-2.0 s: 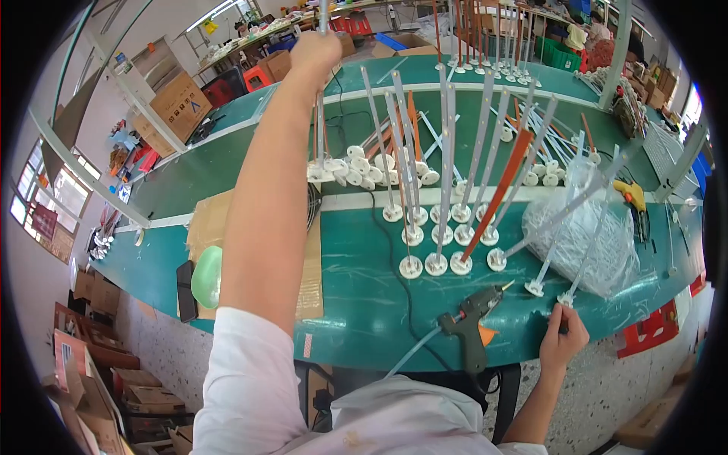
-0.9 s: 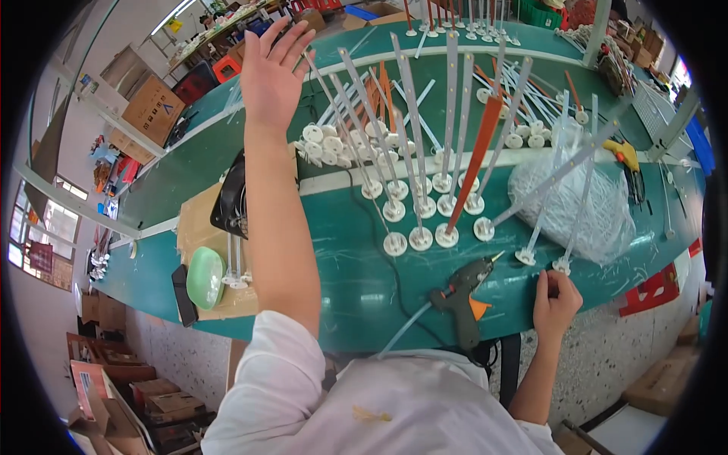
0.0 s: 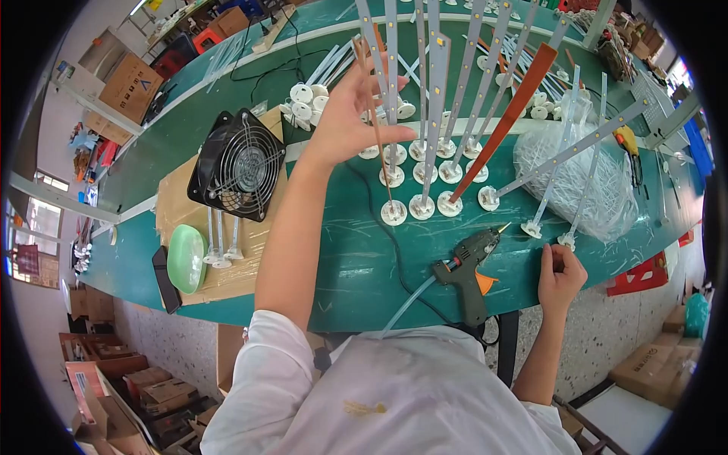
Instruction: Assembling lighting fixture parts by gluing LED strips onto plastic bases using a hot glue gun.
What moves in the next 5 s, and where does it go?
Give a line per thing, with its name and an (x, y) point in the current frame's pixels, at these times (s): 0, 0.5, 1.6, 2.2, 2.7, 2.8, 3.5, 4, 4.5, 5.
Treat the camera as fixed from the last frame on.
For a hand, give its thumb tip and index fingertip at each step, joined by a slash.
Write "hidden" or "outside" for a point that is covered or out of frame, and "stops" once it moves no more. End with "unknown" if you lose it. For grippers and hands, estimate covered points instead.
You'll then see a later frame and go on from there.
small bunch of LED strips on bases: (379, 80) (348, 78) (371, 79) hidden hidden hidden hidden hidden hidden hidden
large bunch of LED strips on bases: (464, 82) (464, 82) (464, 82) (464, 82) (476, 90) (478, 90) (444, 62) (367, 17) (398, 65) (387, 86)
left hand: (415, 134)/(396, 59) (366, 71)/(374, 94) (402, 42)/outside (445, 155)/(447, 79) (486, 154)/(479, 66) (494, 156)/(485, 62) (461, 50)/(464, 72) outside (415, 66)/(386, 45) (410, 68)/(401, 43)

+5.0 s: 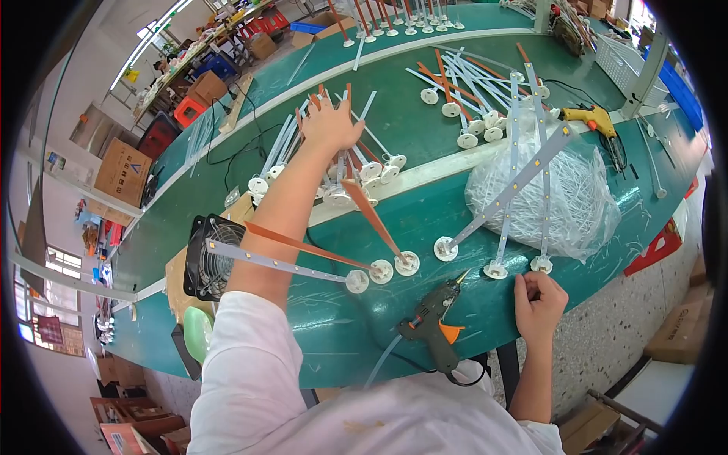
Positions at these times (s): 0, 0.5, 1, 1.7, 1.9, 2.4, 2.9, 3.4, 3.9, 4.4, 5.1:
LED strip on white round base: (282, 265) (282, 265) (282, 265) (282, 265) (282, 265) (282, 265) (304, 247) (296, 192) (291, 198) (270, 198) (270, 198)
LED strip on white round base: (313, 248) (313, 248) (313, 248) (313, 248) (313, 248) (313, 248) (313, 248) (313, 248) (313, 248) (347, 227) (333, 170)
orange-backed LED strip on white base: (377, 222) (377, 222) (377, 222) (377, 222) (377, 222) (377, 222) (377, 222) (377, 222) (377, 222) (405, 212) (432, 140)
LED strip on white round base: (511, 191) (511, 191) (511, 191) (511, 191) (511, 191) (467, 172) (381, 178) (393, 170) (386, 174) stops
large bunch of LED strips on bases: (341, 148) (332, 162) stops
left hand: (359, 123)/(345, 99) (372, 170)/(381, 124) (359, 181)/(372, 140) (367, 315)/(360, 315) (373, 319)/(365, 321) (362, 315)/(352, 325) (359, 271)/(353, 252) (336, 216)/(331, 208) (336, 224)/(321, 209) (390, 261)/(385, 241) (371, 197)/(358, 193)
right hand: (524, 277)/(529, 283) (522, 276)/(527, 280) (517, 274)/(523, 278) (510, 237)/(518, 238) (505, 237)/(518, 236) (448, 204)/(459, 196) (398, 192)/(402, 182) (402, 203)/(406, 184) (461, 201)/(454, 180) (416, 254)/(417, 238) (431, 184)/(434, 177)

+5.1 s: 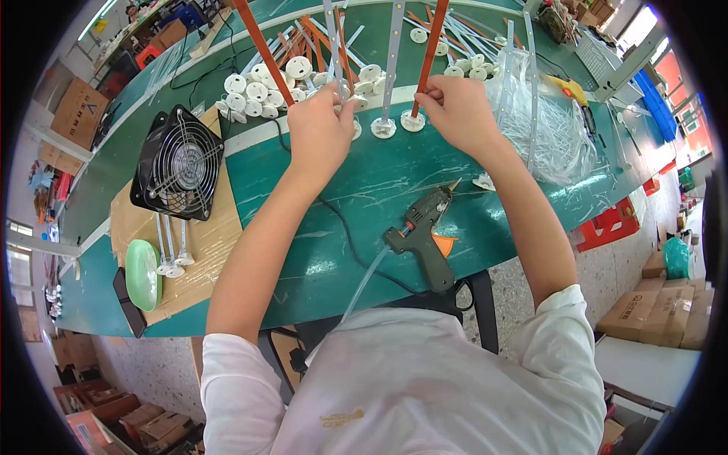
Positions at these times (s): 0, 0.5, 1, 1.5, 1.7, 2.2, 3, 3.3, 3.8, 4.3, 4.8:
dark green hot glue gun: (421, 231) (421, 231) (421, 231) (421, 231) (422, 231) (423, 230) (388, 274) (379, 275) (375, 274) stops
LED strip on white round base: (535, 102) (535, 102) (616, 155) (316, 166) (297, 179) (251, 161) (300, 177) (309, 183) (298, 185) stops
LED strip on white round base: (336, 57) (337, 150) stops
orange-backed LED strip on white base: (430, 57) (384, 154) stops
left hand: (358, 104)/(345, 99) (344, 180)/(328, 150) (340, 219)/(337, 213) (321, 253)/(326, 220) (322, 257)/(331, 224) (320, 257)/(324, 208) (316, 250)/(320, 224) stops
right hand: (423, 97)/(425, 94) (540, 121)/(551, 114) (572, 170)/(574, 174) (310, 242)/(308, 227) (323, 243)/(320, 224) (422, 268)/(451, 226) (387, 301)/(389, 295) (387, 297)/(390, 295) (381, 295)/(387, 293) stops

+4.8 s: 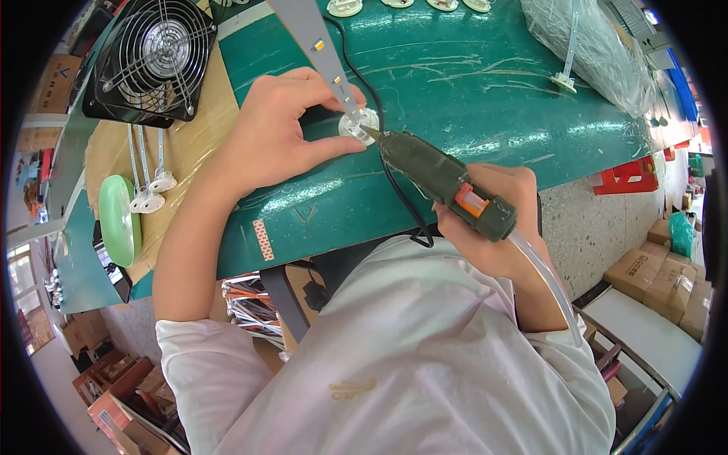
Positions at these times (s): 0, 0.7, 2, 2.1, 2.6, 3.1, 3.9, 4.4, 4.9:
dark green hot glue gun: (438, 177) (435, 177) (434, 181) (434, 182) (435, 183) (435, 180) (433, 170) (438, 160) (458, 142)
right hand: (451, 211)/(459, 203) (446, 210)/(462, 206) (447, 214)/(468, 211) (446, 214)/(469, 211) (447, 215)/(467, 212) (447, 211)/(460, 207) (448, 206)/(462, 204) (444, 200)/(453, 197) (456, 183)/(451, 180)

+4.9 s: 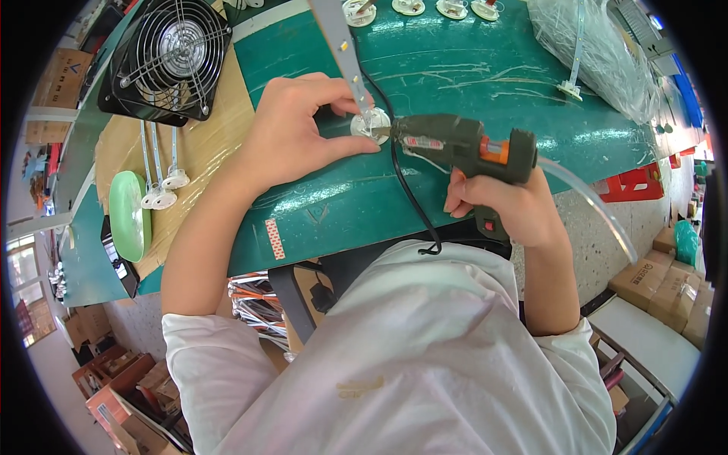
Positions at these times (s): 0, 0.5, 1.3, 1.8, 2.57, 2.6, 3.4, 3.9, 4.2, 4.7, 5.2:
dark green hot glue gun: (466, 148) (470, 150) (444, 159) (478, 143) (487, 127) (487, 125) (488, 90) stops
LED strip on white round base: (345, 51) (344, 50) (358, 53) (355, 54) (340, 41) (337, 40) (276, 224) (316, 187) (312, 193) (305, 198) (345, 230)
LED strip on white round base: (363, 8) (363, 8) (363, 8) (363, 8) (363, 8) (363, 8) (363, 8) outside (492, 54) (532, 47) outside
left hand: (368, 145)/(367, 103) (368, 144)/(370, 101) (364, 143)/(368, 100) (365, 143)/(369, 97) (356, 148)/(377, 103) (354, 145)/(378, 99) (356, 53)/(360, 9) (356, 30)/(361, 9) (429, 49)/(429, 5) (432, 48)/(425, 40) (347, 19)/(345, 13)
right hand: (464, 187)/(459, 185) (466, 187)/(459, 184) (465, 197)/(486, 192) (487, 194)/(483, 185) (481, 166)/(474, 156) (482, 166)/(475, 155) (532, 140)/(541, 86) (383, 201)/(326, 174) (403, 211)/(353, 178) (324, 233)/(314, 210) (348, 173)/(360, 160)

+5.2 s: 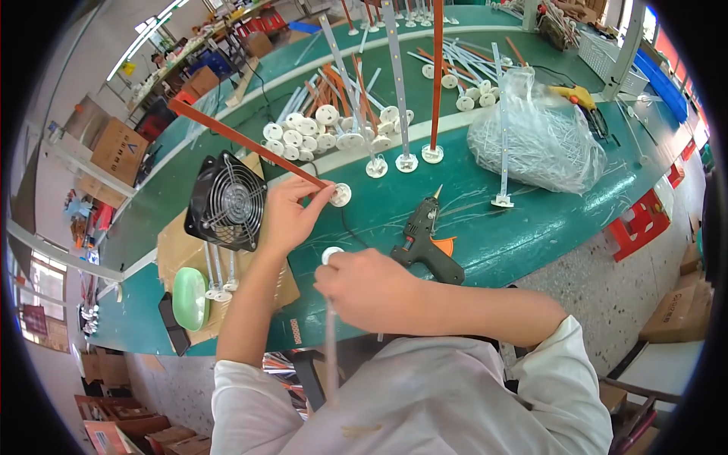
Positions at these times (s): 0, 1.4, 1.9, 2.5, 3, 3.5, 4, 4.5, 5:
dark green hot glue gun: (423, 238) (423, 238) (423, 238) (423, 238) (450, 225) (401, 278) (398, 282) (397, 282) (393, 285)
LED strip on white round base: (331, 324) (254, 283) (246, 204) (290, 206) (321, 212) (332, 225) (334, 227) (329, 225) (307, 229)
LED strip on white round base: (256, 148) (341, 169) stops
left hand: (335, 189)/(334, 183) (327, 289)/(327, 260) (329, 295)/(322, 275) (334, 284)/(331, 258) stops
right hand: (334, 294)/(340, 287) (333, 285)/(331, 277) (310, 285)/(304, 278) (437, 254)/(440, 218) (440, 262)/(437, 246) (397, 302)/(407, 297) (394, 306)/(402, 302) (395, 304)/(403, 302) (394, 305)/(399, 297)

